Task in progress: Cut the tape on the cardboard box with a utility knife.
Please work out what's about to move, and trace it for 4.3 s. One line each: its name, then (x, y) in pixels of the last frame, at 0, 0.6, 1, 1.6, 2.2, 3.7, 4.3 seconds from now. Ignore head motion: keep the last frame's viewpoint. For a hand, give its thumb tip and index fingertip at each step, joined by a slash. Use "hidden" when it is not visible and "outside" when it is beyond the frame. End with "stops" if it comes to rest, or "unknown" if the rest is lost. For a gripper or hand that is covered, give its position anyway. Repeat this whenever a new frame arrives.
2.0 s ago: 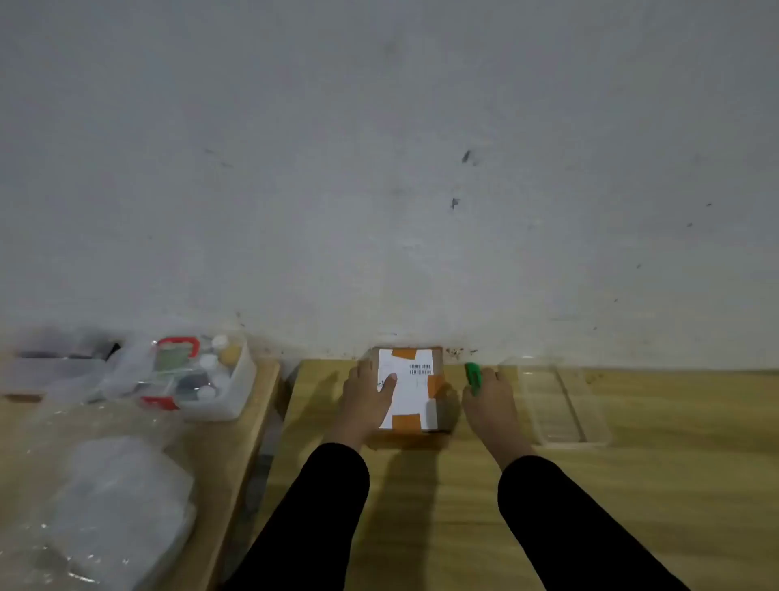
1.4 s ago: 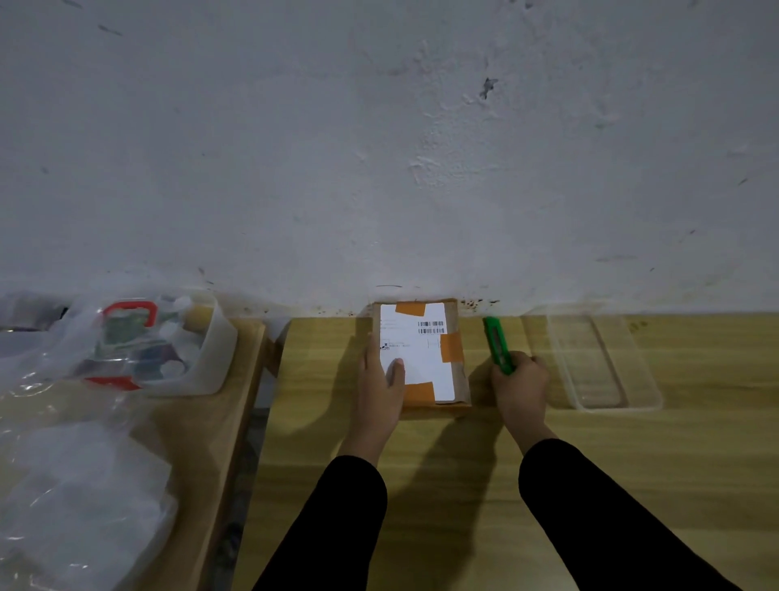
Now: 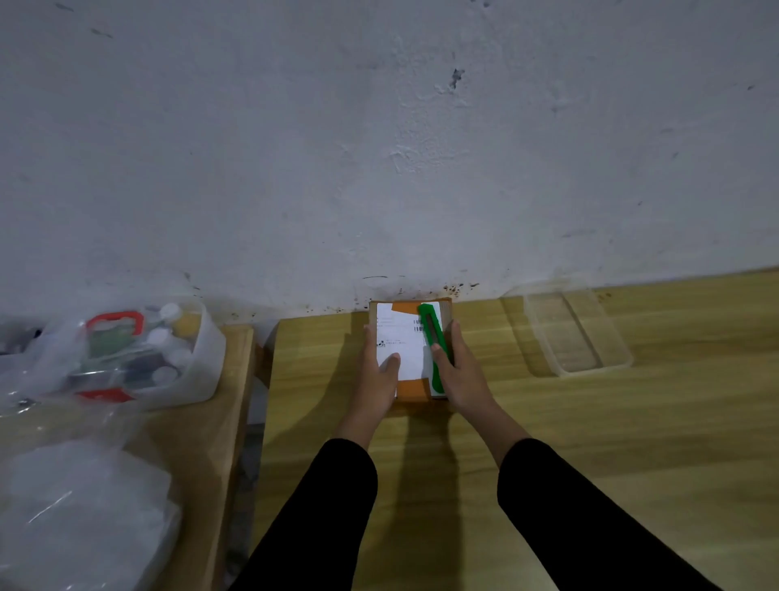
cardboard box with orange tape: (410, 350) (443, 428) (468, 444) (439, 420) (406, 397) stops
green utility knife: (435, 341) (471, 409) (508, 414) (508, 375) (474, 366) (458, 354) (501, 396)
left hand: (396, 353)/(368, 321) (429, 436)/(391, 399) (447, 449)/(410, 408) (435, 437)/(375, 414) (387, 404)/(338, 381) stops
right hand: (432, 341)/(454, 315) (471, 418)/(490, 380) (516, 433)/(518, 393) (521, 397)/(514, 360) (491, 375)/(473, 358) (476, 360)/(465, 353) (525, 408)/(505, 392)

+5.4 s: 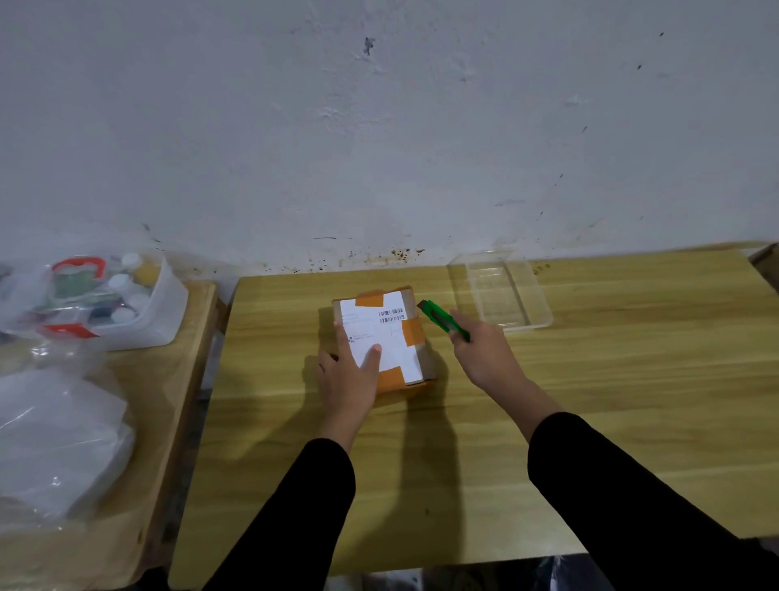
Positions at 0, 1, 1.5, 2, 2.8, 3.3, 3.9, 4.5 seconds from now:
green utility knife: (444, 320) (441, 313) (444, 318) (436, 305) (449, 343) (480, 353) (455, 313) (467, 329)
left hand: (373, 342)/(333, 320) (377, 344)/(339, 320) (375, 344)/(339, 322) (376, 344)/(341, 321) (371, 343)/(333, 323) (375, 347)/(338, 323) (394, 309)/(374, 279) (356, 345)/(324, 332)
right hand: (456, 328)/(451, 304) (452, 322)/(441, 307) (456, 327)/(443, 314) (448, 311)/(434, 308) (470, 354)/(456, 355) (499, 363)/(479, 346) (464, 321)/(462, 298) (480, 337)/(474, 320)

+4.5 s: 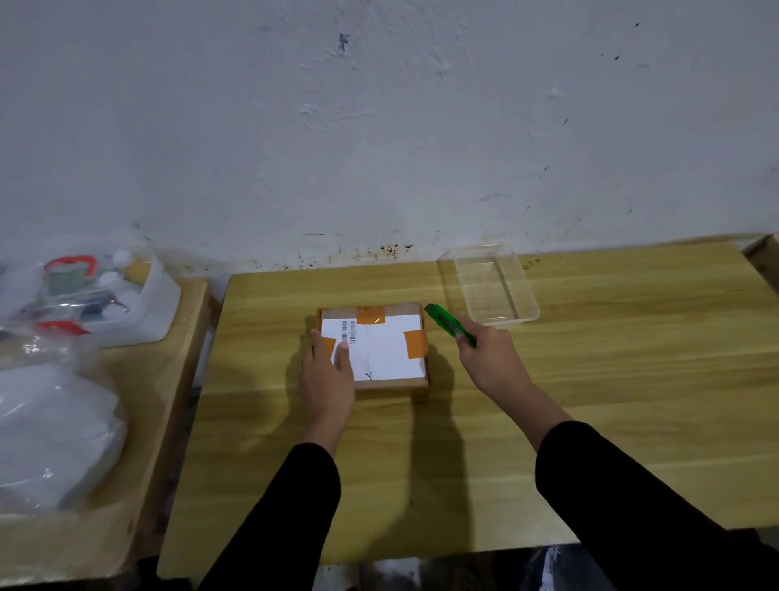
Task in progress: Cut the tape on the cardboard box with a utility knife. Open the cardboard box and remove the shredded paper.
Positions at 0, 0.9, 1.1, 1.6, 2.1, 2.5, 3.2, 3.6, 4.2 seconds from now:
cardboard box with orange tape: (374, 347) (387, 349) (388, 349) (387, 350) (387, 352) (355, 343) (343, 322) stops
green utility knife: (450, 324) (456, 340) (447, 333) (472, 382) (476, 354) (451, 338) (404, 276) (403, 276) hidden
left hand: (340, 341)/(310, 328) (370, 357)/(324, 341) (369, 357)/(323, 341) (368, 357)/(322, 343) (369, 373)/(328, 359) (311, 341)/(291, 336) (299, 293)/(289, 277) (300, 289)/(291, 274) (317, 360)/(290, 335)
right hand: (462, 332)/(458, 315) (468, 344)/(459, 331) (463, 338)/(459, 339) (490, 387)/(480, 380) (482, 354)/(477, 330) (461, 357)/(465, 322) (417, 290)/(426, 281) (420, 287)/(431, 285) (375, 271)/(366, 264)

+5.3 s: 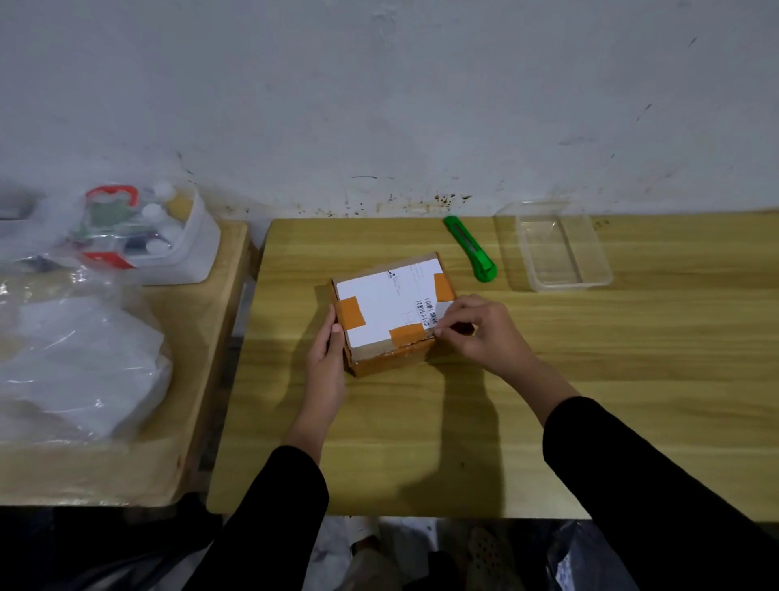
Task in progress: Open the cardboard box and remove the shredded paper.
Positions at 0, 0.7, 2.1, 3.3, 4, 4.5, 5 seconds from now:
cardboard box with orange tape: (392, 312) (416, 309) (433, 315) stops
bundle of white shredded paper: hidden (417, 319) (436, 332) (431, 340) (435, 332) (469, 294) (649, 375)
left hand: (340, 327)/(332, 306) (355, 325)/(351, 303) (420, 365)/(424, 286) (423, 360)/(421, 317) (430, 346)/(420, 308) (455, 312)/(451, 269) (643, 386)/(635, 338)
right hand: (436, 333)/(434, 329) (447, 179)/(441, 175) (450, 368)/(443, 291) (442, 354)/(441, 315) (434, 351)/(443, 312) (474, 311)/(477, 261) (655, 388)/(663, 350)

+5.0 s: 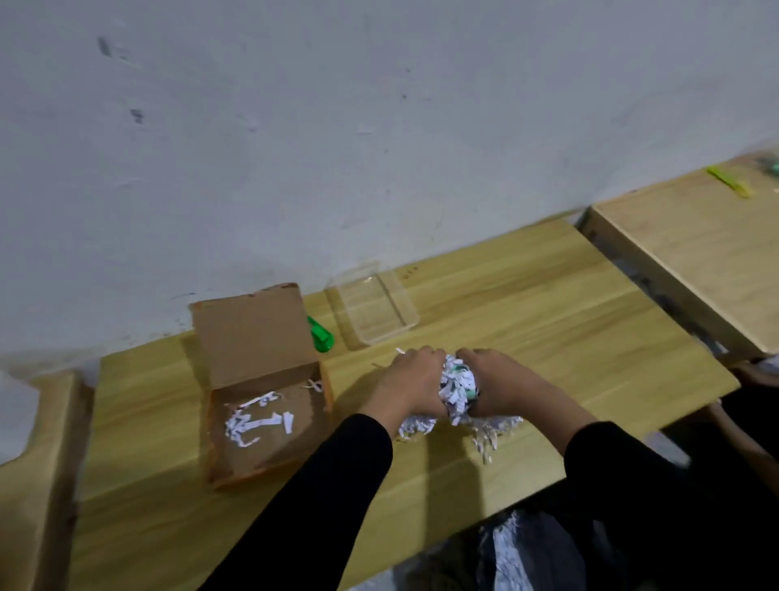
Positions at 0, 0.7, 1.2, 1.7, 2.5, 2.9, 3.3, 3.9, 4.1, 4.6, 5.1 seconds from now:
cardboard box with orange tape: (264, 405) (264, 405) (264, 405) (285, 399) (289, 397) (290, 396) (287, 397) (289, 396) (291, 396) (291, 396) (283, 400)
bundle of white shredded paper: (456, 394) (471, 414) (455, 415) stops
small clump of paper shreds: (256, 419) (256, 419) (256, 419) (256, 419) (256, 415) (239, 412) (245, 414) (244, 416) (240, 422) (242, 426) (247, 443)
left hand: (451, 406)/(439, 368) (464, 447)/(457, 371) (395, 382)/(382, 351) (222, 406)/(215, 393) (218, 407)/(224, 393) (218, 406)/(224, 393) (217, 408)/(221, 393) (219, 407)/(226, 393) (218, 409)/(223, 397) (219, 410)/(223, 397) (210, 415)/(212, 400)
right hand: (461, 404)/(462, 370) (490, 438)/(476, 370) (412, 369)/(405, 344) (297, 416)/(310, 376) (283, 436)/(283, 394) (242, 439)/(241, 398) (284, 419)/(299, 377) (247, 441)/(245, 396) (236, 439)/(230, 398) (232, 432)/(222, 410) (257, 444)/(244, 446)

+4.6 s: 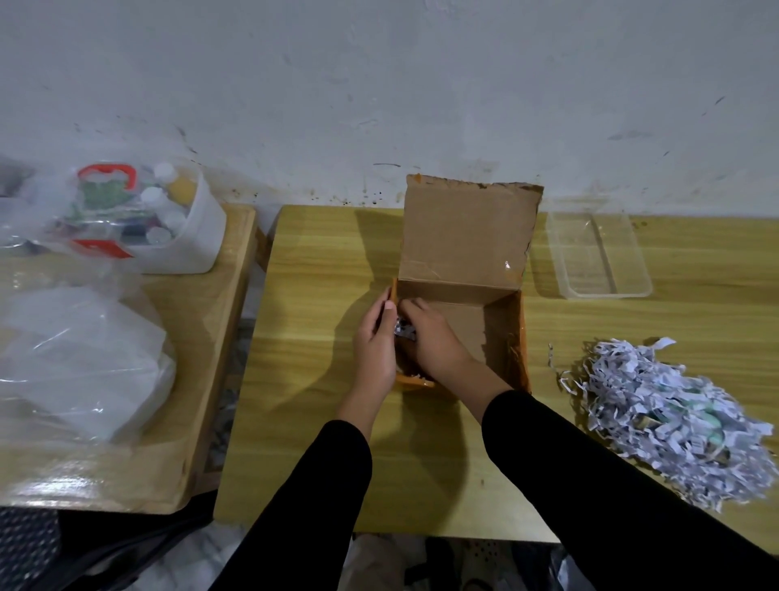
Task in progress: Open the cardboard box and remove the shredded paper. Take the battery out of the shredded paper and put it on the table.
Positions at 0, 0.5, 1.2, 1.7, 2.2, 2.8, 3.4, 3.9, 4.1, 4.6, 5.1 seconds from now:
cardboard box with orange tape: (461, 317) (454, 319) (434, 319) (444, 321) (452, 325) (449, 326) (428, 326) (434, 328) stops
bundle of white shredded paper: (672, 418) (672, 418) (672, 418) (672, 418) (672, 418) (672, 418) (672, 418) (683, 424) (699, 432) (672, 418) (637, 410)
small clump of paper shreds: (405, 329) (410, 349) (681, 354) hidden hidden hidden hidden hidden hidden hidden hidden
small white paper scrap: hidden hidden hidden (395, 365) (396, 361) (387, 360) (578, 308) hidden hidden hidden hidden
left hand: (392, 304)/(391, 290) (385, 306)/(383, 290) (375, 311)/(377, 280) (385, 312)/(379, 295) (381, 328)/(381, 311) (376, 331)/(375, 316) (404, 310)/(409, 293) (691, 417)/(688, 366) (636, 372)/(647, 332) (576, 374)/(589, 341) (601, 405)/(595, 367)
right hand: (395, 331)/(388, 304) (419, 354)/(406, 350) (672, 362)/(671, 343) (628, 338)/(642, 298) (408, 367)/(397, 361) (399, 364)/(390, 363) (586, 325)/(580, 320) (767, 440)/(754, 423) outside/(765, 390) outside/(763, 399) (736, 412)/(723, 384)

